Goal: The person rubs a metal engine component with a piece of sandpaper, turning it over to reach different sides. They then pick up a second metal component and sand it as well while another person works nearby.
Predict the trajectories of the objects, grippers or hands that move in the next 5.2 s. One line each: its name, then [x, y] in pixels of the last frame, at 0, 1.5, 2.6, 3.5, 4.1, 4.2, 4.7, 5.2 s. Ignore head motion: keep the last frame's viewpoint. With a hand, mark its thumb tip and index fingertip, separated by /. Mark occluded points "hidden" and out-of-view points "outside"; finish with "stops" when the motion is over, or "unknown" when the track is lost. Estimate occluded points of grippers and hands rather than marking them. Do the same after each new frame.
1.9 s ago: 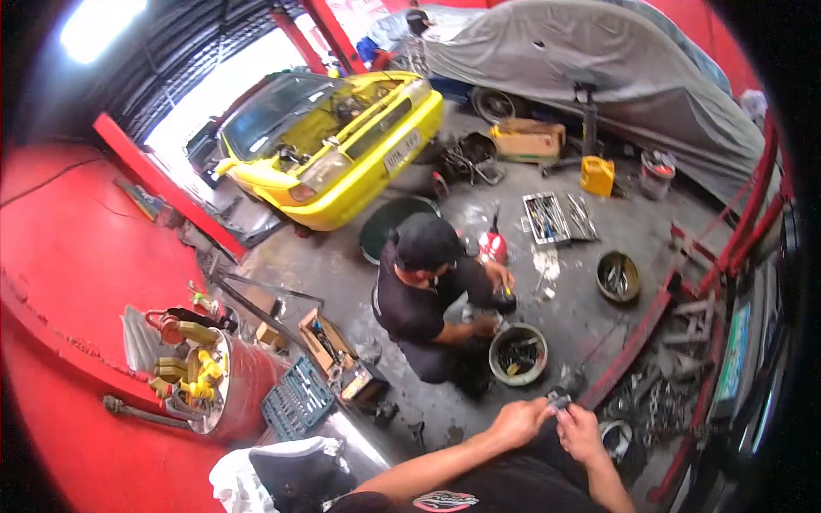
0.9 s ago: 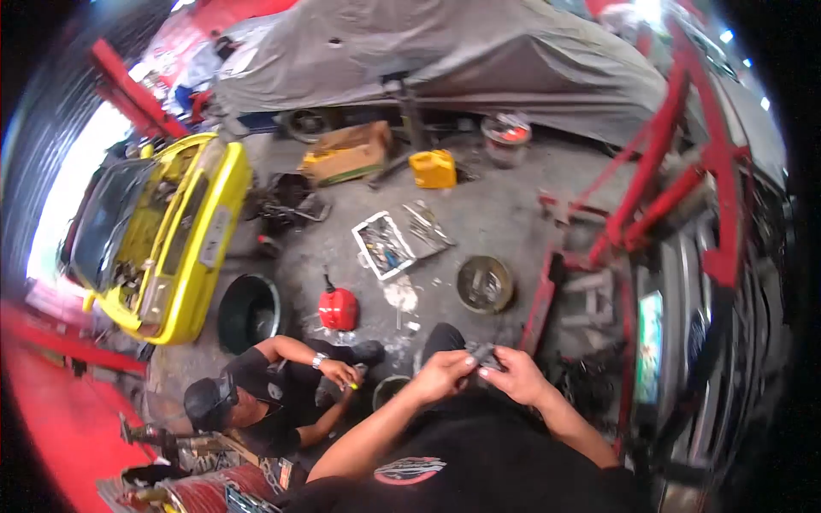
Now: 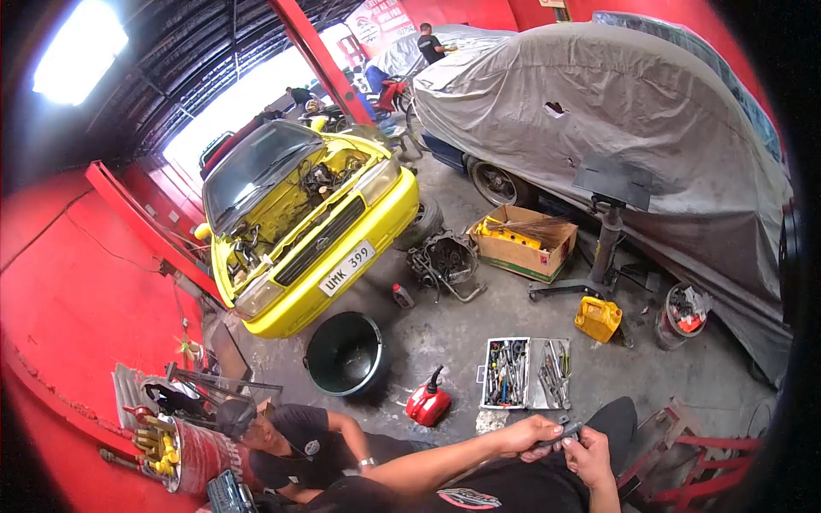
folded gray sandpaper: [566, 432] [655, 253] [692, 287] [683, 294] [685, 303] [685, 313] [663, 385] [611, 479]
silver metal camshaft cap: [570, 433] [657, 251] [691, 284] [690, 285] [687, 299] [692, 307] [669, 382] [617, 474]
left hand: [561, 424]/[555, 443] [654, 255]/[661, 269] [691, 289]/[699, 291] [688, 296]/[686, 309] [691, 304]/[687, 315] [689, 318]/[690, 324] [668, 391]/[673, 383] [620, 475]/[626, 482]
right hand: [564, 443]/[566, 442] [662, 254]/[665, 260] [699, 279]/[684, 293] [694, 285]/[693, 291] [693, 302]/[693, 300] [694, 310]/[692, 311] [676, 377]/[672, 381] [629, 468]/[618, 474]

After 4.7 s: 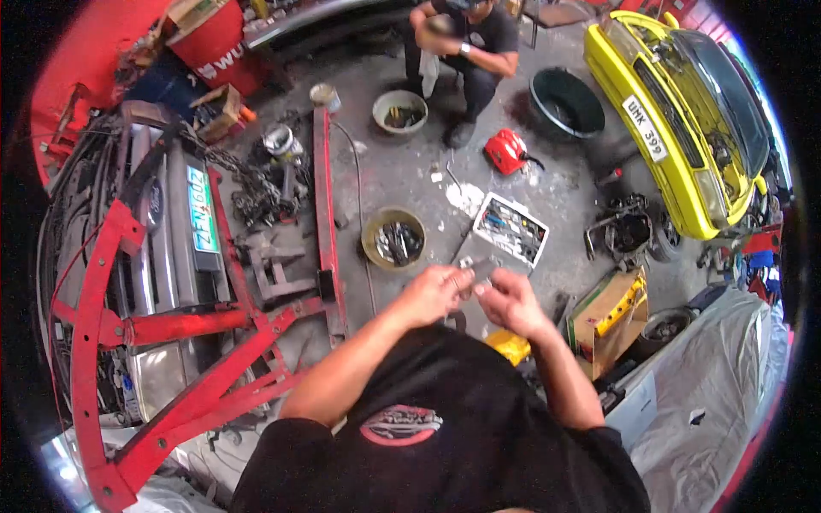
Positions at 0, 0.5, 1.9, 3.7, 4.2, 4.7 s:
folded gray sandpaper: [480, 272] [416, 163] [280, 29] [268, 17] hidden hidden
silver metal camshaft cap: [478, 278] [417, 170] [276, 25] hidden hidden hidden
left hand: [469, 273]/[465, 293] [413, 173]/[398, 179] [279, 31]/[280, 33] [258, 22]/[260, 23] unknown
right hand: [478, 291]/[474, 288] [418, 179]/[413, 177] [279, 21]/[277, 28] [266, 19]/[269, 19] unknown

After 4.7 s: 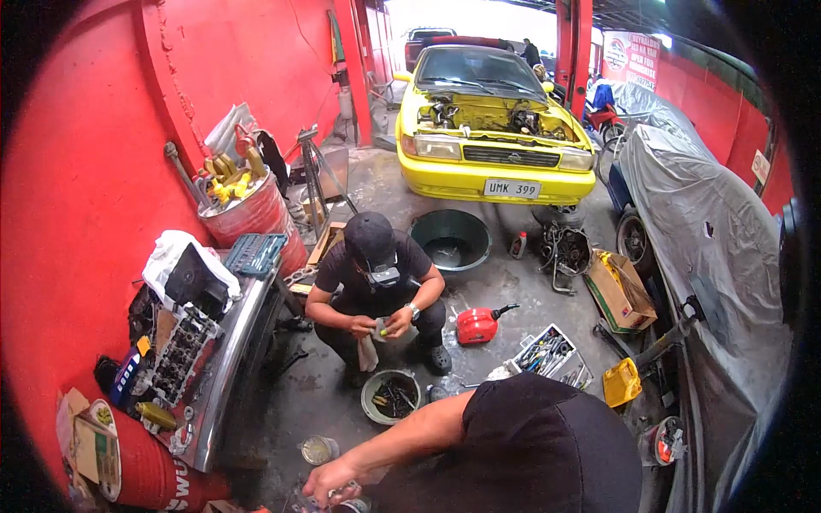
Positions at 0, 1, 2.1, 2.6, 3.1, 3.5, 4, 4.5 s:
folded gray sandpaper: hidden [311, 500] [316, 512] [324, 508] [323, 505] [311, 502] [309, 498] [360, 470]
silver metal camshaft cap: hidden hidden outside [322, 508] [318, 510] [309, 505] [314, 500] [354, 468]
left hand: outside/[312, 511] outside/[317, 512] outside outside outside/[325, 512] [322, 512]/[318, 510] [323, 512]/[309, 508] [367, 478]/[365, 480]
right hand: [323, 505]/[313, 507] [322, 507]/[328, 501] outside [327, 512]/[329, 509] [323, 510]/[324, 507] [315, 506]/[314, 503] [322, 504]/[322, 502] [358, 465]/[368, 469]

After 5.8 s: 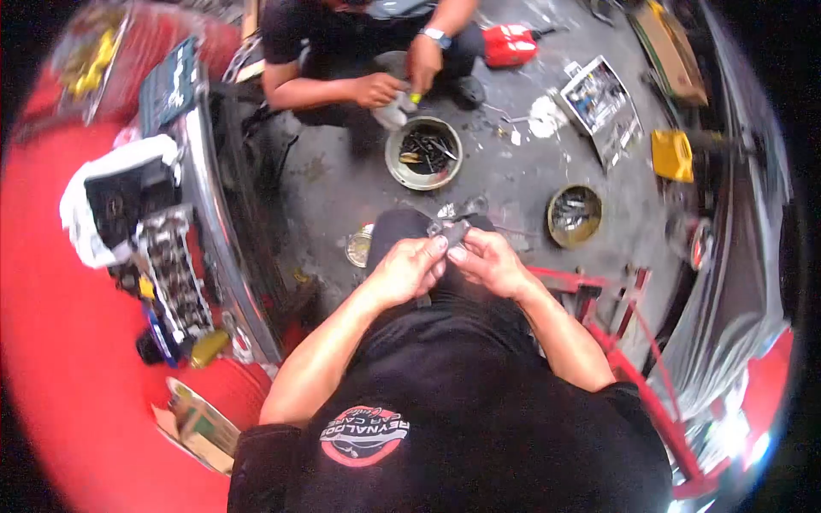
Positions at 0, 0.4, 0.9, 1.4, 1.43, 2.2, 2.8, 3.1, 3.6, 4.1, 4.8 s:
folded gray sandpaper: [454, 233] [497, 253] [484, 321] [495, 307] [493, 307] [474, 292] [403, 255] [315, 237] [225, 230] [255, 172] [268, 175]
silver metal camshaft cap: [449, 231] [495, 250] [487, 311] [495, 309] [494, 309] [479, 295] [397, 255] [306, 238] [218, 234] [252, 176] [269, 180]
silver metal camshaft cap: hidden hidden [465, 352] [472, 348] [471, 349] [447, 334] [399, 301] [331, 275] [232, 245] [264, 186] [287, 188]
left hand: [445, 238]/[438, 259] [492, 246]/[462, 263] [488, 313]/[457, 318] [493, 306]/[473, 302] [492, 307]/[471, 304] [473, 289]/[452, 281] [393, 254]/[379, 264] [306, 243]/[311, 256] [220, 235]/[231, 245] [251, 177]/[259, 186] [266, 180]/[274, 186]
right hand: [451, 250]/[443, 247] [486, 266]/[481, 249] [480, 322]/[485, 303] [487, 320]/[491, 301] [486, 320]/[489, 301] [464, 302]/[469, 294] [391, 268]/[390, 264] [306, 249]/[310, 253] [220, 240]/[223, 241] [252, 183]/[255, 183] [270, 185]/[272, 182]

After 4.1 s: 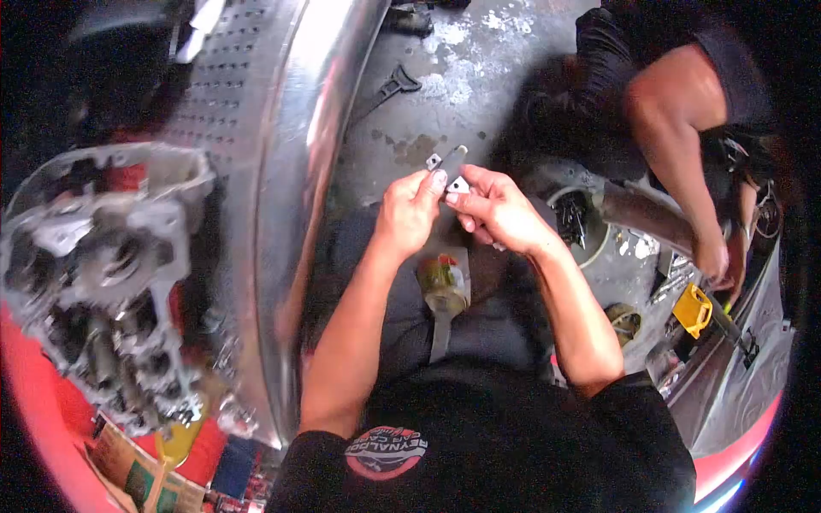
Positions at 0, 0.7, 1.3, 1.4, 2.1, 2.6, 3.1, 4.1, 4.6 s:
folded gray sandpaper: [450, 164] [442, 172] [403, 203] [352, 206] [419, 220] [421, 254] [410, 224] [405, 229] [415, 239]
silver metal camshaft cap: [450, 177] [445, 188] [447, 236] [450, 230] [427, 230] [419, 234] [418, 227] [414, 233] [422, 243]
silver metal camshaft cap: [495, 244] [478, 232] [478, 267] [479, 264] hidden hidden hidden hidden hidden
left hand: [441, 174]/[438, 202] [432, 180]/[433, 196] [395, 216]/[382, 223] [364, 222]/[354, 232] [413, 233]/[402, 238] [405, 255]/[414, 271] [404, 239]/[396, 242] [406, 242]/[396, 244] [406, 249]/[411, 265]
right hand: [451, 201]/[446, 196] [444, 201]/[444, 192] [446, 239]/[453, 236] [447, 236]/[454, 232] [424, 236]/[435, 234] [425, 251]/[411, 230] [419, 234]/[427, 242] [418, 239]/[427, 246] [422, 252]/[424, 257]

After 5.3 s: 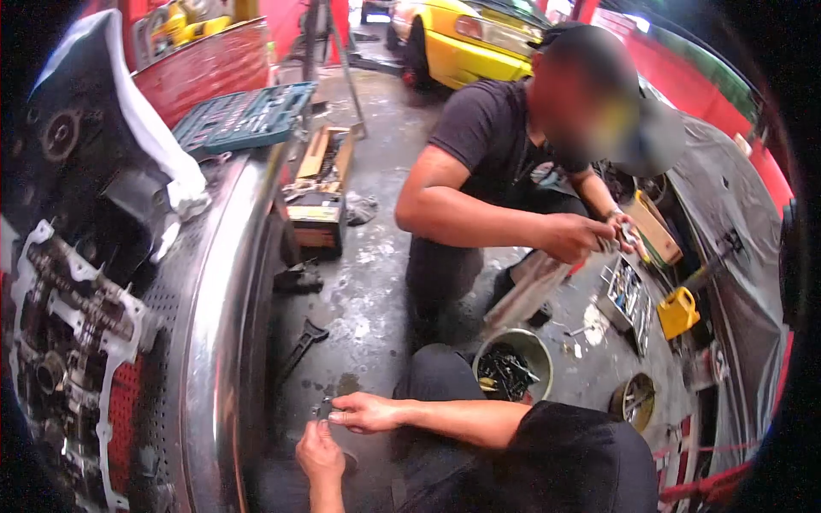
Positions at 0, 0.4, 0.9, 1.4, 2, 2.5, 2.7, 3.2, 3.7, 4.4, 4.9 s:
folded gray sandpaper: [323, 412] [340, 435] [339, 430] [324, 420] [324, 421] [323, 439] [319, 433] [321, 435] [319, 429] [322, 427] [313, 422]
silver metal camshaft cap: [326, 410] [345, 418] [345, 421] [331, 420] [330, 425] [325, 442] [323, 436] [328, 438] [325, 437] [327, 440] [320, 435]
left hand: [324, 420]/[324, 431] [329, 427]/[346, 443] [331, 426]/[337, 438] [324, 421]/[321, 432] [324, 426]/[317, 438] [320, 449]/[336, 461] [320, 445]/[314, 452] [320, 449]/[321, 455] [317, 443]/[321, 451] [316, 443]/[332, 457] [311, 434]/[307, 442]
right hand: [331, 418]/[346, 423] [341, 428]/[354, 433] [340, 429]/[352, 431] [334, 431]/[340, 431] [334, 436]/[334, 436] [329, 448]/[338, 450] [326, 442]/[340, 445] [329, 443]/[336, 448] [325, 443]/[341, 447] [323, 450]/[337, 448] [322, 444]/[328, 445]

